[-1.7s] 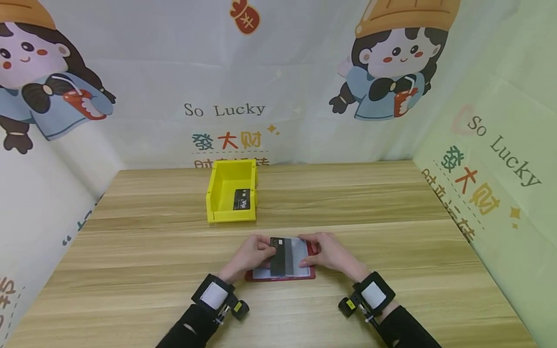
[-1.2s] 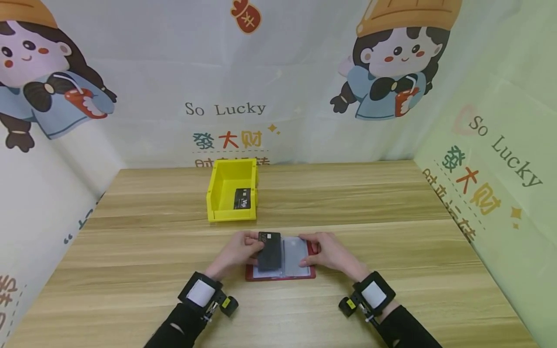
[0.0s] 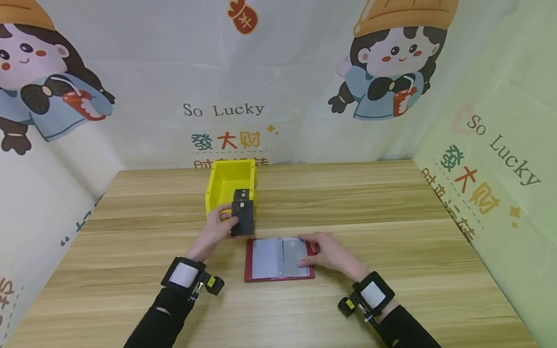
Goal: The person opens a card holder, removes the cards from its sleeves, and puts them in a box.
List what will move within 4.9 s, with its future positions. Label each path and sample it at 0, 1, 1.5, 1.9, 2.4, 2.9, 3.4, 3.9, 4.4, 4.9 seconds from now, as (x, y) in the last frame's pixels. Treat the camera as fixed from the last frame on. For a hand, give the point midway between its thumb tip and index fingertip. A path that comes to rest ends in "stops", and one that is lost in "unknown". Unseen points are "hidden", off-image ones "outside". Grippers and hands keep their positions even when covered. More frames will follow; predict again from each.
black chip card: (243, 218) (235, 195) (238, 196) (241, 198) stops
left hand: (233, 209) (225, 190) (230, 192) (235, 196) (238, 206) (238, 204) (252, 217) (272, 243) stops

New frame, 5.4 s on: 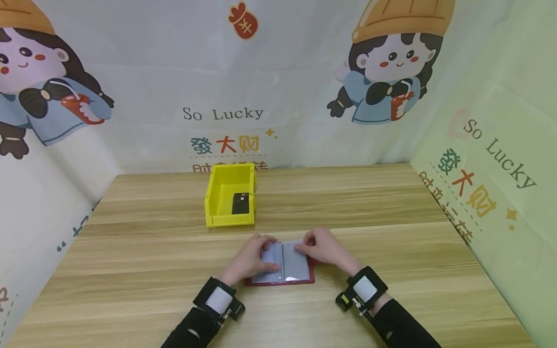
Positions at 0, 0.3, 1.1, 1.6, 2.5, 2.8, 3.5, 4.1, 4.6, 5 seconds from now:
left hand: (272, 249) (272, 249) (260, 246) (257, 238) (275, 245) stops
right hand: (292, 245) (293, 250) (278, 251) (275, 256) (293, 248) stops

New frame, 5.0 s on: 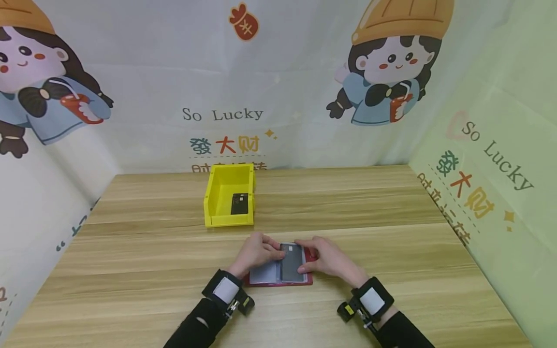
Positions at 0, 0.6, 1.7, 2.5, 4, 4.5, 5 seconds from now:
black chip card: (292, 262) (286, 262) (279, 262) (263, 249) (235, 200) (240, 202) (240, 203)
left hand: (276, 247) (273, 244) (267, 245) (253, 242) (226, 192) (235, 201) (236, 209)

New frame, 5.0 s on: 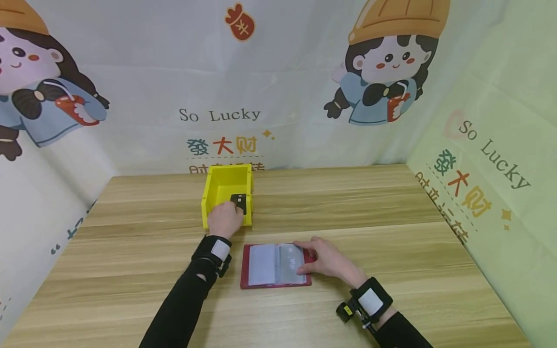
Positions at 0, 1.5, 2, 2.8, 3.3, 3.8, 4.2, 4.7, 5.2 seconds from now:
left hand: (234, 210) (274, 253) (273, 252) (262, 244) (259, 244) (263, 247) (272, 247) stops
right hand: (288, 251) (288, 250) (290, 249) (275, 265) (275, 263) (289, 250) stops

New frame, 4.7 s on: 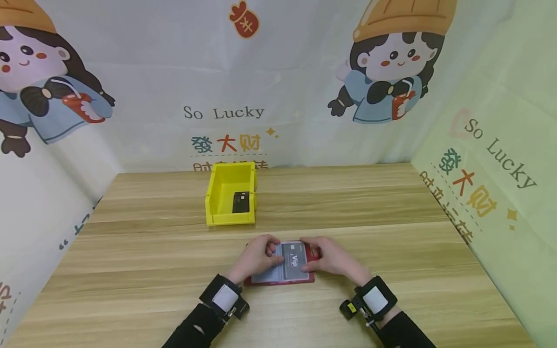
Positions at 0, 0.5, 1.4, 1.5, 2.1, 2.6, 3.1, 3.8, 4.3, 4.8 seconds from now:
black VIP card: (294, 261) (294, 260) (292, 260) (292, 260) (291, 261) (291, 261) (287, 261) (283, 261) (275, 261) (268, 261)
left hand: (275, 246) (276, 245) (276, 245) (276, 244) (276, 242) (276, 242) (274, 242) (273, 243) (265, 243) (257, 243)

